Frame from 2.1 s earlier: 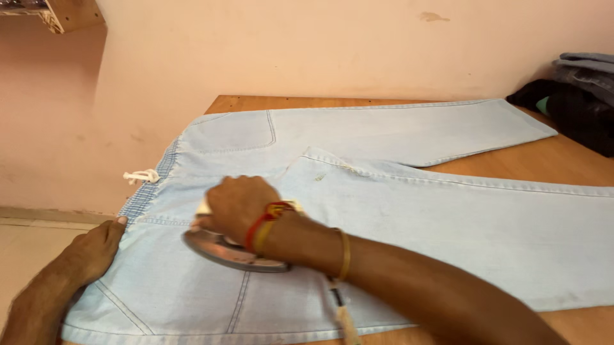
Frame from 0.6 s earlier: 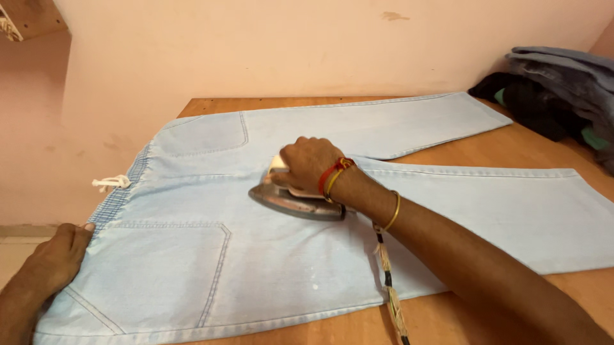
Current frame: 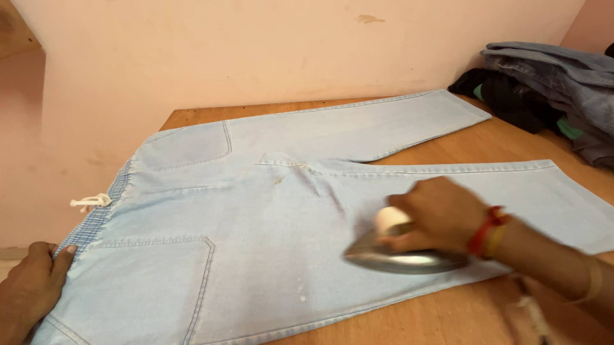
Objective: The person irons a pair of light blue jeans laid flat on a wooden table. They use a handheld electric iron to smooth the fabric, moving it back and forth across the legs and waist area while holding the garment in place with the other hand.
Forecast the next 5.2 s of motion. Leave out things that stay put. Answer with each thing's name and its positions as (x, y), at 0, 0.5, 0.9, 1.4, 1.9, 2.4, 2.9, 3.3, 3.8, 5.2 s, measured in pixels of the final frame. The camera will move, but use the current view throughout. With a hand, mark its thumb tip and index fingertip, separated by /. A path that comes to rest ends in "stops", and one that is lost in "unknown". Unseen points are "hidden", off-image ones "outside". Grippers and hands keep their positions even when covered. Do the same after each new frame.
cream and steel electric iron: (411, 245) (516, 193) (576, 224) (515, 201) (454, 197) (393, 200) (315, 277) (314, 274) (314, 274) (456, 211)
left hand: (71, 248)/(51, 261) (71, 245)/(61, 259) (78, 248)/(76, 264) (79, 250)/(81, 261) (74, 248)/(63, 263) (77, 241)/(52, 257) (76, 241)/(58, 252) (97, 248)/(83, 232) (124, 260)/(112, 234) (208, 211)/(200, 186)
right hand: (383, 246)/(398, 219) (496, 178)/(510, 165) (559, 213)/(564, 199) (490, 186)/(504, 173) (431, 185)/(449, 175) (364, 189)/(379, 177) (285, 279)/(294, 233) (517, 211)/(504, 181) (532, 208)/(533, 179) (427, 198)/(454, 190)

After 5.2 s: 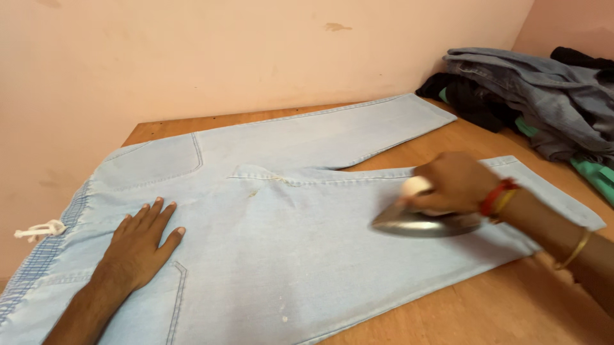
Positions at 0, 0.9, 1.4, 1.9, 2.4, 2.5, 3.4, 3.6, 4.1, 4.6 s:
cream and steel electric iron: (429, 212) (319, 226) (349, 245) (353, 288) (384, 233) (361, 257) (389, 225) (392, 223) (284, 190) (200, 161)
left hand: (180, 232)/(170, 206) (167, 230)/(147, 206) (166, 232)/(147, 207) (164, 233)/(146, 210) (164, 234)/(147, 211) (164, 234)/(147, 211) (162, 232)/(149, 212) (163, 231)/(150, 211) (136, 200)/(126, 187) (139, 197)/(127, 180)
right hand: (399, 205)/(424, 194) (273, 212)/(306, 206) (308, 245)/(327, 225) (328, 302)/(341, 259) (354, 240)/(365, 215) (330, 269)/(346, 237) (349, 220)/(375, 210) (353, 220)/(378, 210) (237, 173)/(278, 165) (149, 148)/(181, 135)

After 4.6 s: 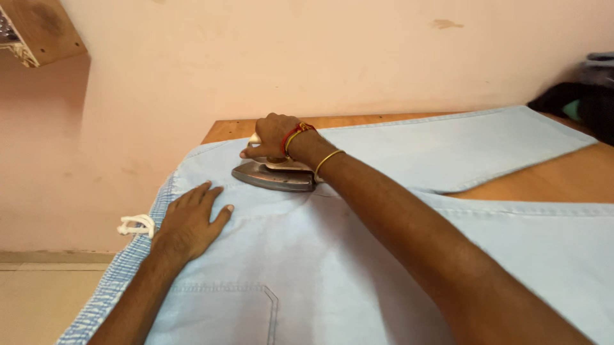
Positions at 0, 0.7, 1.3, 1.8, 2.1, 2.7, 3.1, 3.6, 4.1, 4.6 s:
cream and steel electric iron: (277, 170) (281, 163) (378, 148) (489, 148) (424, 162) (479, 144) (534, 144) (393, 177) (492, 171) (559, 153)
left hand: (228, 209)/(217, 188) (227, 210)/(216, 190) (224, 209)/(216, 191) (223, 213)/(214, 193) (222, 215)/(213, 195) (219, 215)/(211, 197) (218, 216)/(210, 196) (219, 216)/(209, 199) (217, 216)/(206, 198) (218, 216)/(212, 193)
right hand: (244, 159)/(274, 147) (252, 157)/(278, 141) (352, 138)/(369, 128) (465, 135)/(475, 123) (393, 153)/(402, 132) (453, 134)/(457, 116) (506, 130)/(516, 119) (363, 164)/(385, 157) (466, 158)/(482, 152) (538, 139)/(545, 131)

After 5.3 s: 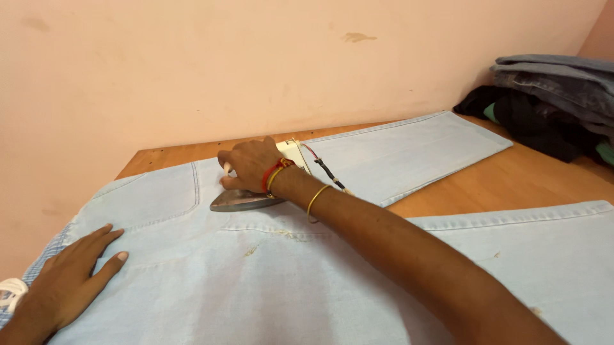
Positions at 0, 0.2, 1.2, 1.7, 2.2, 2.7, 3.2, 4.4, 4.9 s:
cream and steel electric iron: (259, 188) (303, 178) (367, 166) (259, 167) (350, 143) (420, 130) (253, 179) (402, 168) (323, 183)
right hand: (224, 185)/(229, 170) (268, 174)/(273, 155) (341, 162)/(345, 140) (219, 162)/(235, 140) (323, 137)/(323, 120) (394, 126)/(397, 108) (215, 173)/(228, 153) (376, 163)/(377, 145) (296, 177)/(302, 158)

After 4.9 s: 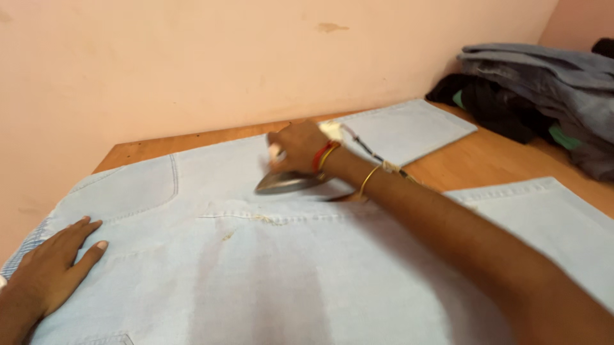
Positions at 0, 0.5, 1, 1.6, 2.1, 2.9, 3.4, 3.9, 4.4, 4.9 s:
cream and steel electric iron: (298, 172) (392, 191) (458, 308) outside (414, 294) outside (403, 283) (479, 275) (246, 311) (521, 260)
left hand: (101, 247)/(92, 227) (104, 249)/(89, 233) (117, 309)/(110, 281) (108, 317)/(99, 287) (102, 321)/(97, 289) (102, 323)/(94, 288) (98, 327)/(92, 292) (103, 322)/(95, 289) (96, 321)/(88, 290) (103, 316)/(93, 288)
right hand: (272, 166)/(277, 148) (376, 202)/(380, 174) (426, 311)/(434, 266) outside/(329, 333) (371, 304)/(398, 262) outside/(219, 326) (367, 280)/(390, 247) (445, 271)/(459, 243) (184, 324)/(242, 280) (477, 240)/(491, 220)

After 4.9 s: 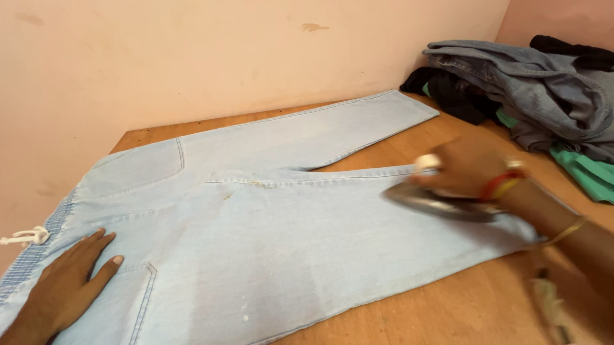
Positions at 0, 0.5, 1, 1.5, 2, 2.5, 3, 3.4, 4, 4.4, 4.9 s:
cream and steel electric iron: (446, 194) (378, 229) (274, 226) (488, 193) (264, 300) (364, 257) (494, 210) (318, 240) (254, 262) (239, 214) (309, 267)
right hand: (413, 180)/(428, 168) (344, 231)/(371, 204) (236, 221)/(271, 203) (462, 185)/(481, 176) (214, 311)/(256, 271) (328, 260)/(354, 236) (473, 201)/(485, 183) (288, 239)/(317, 211) (215, 264)/(249, 235) (193, 208)/(231, 194) (273, 267)/(307, 234)

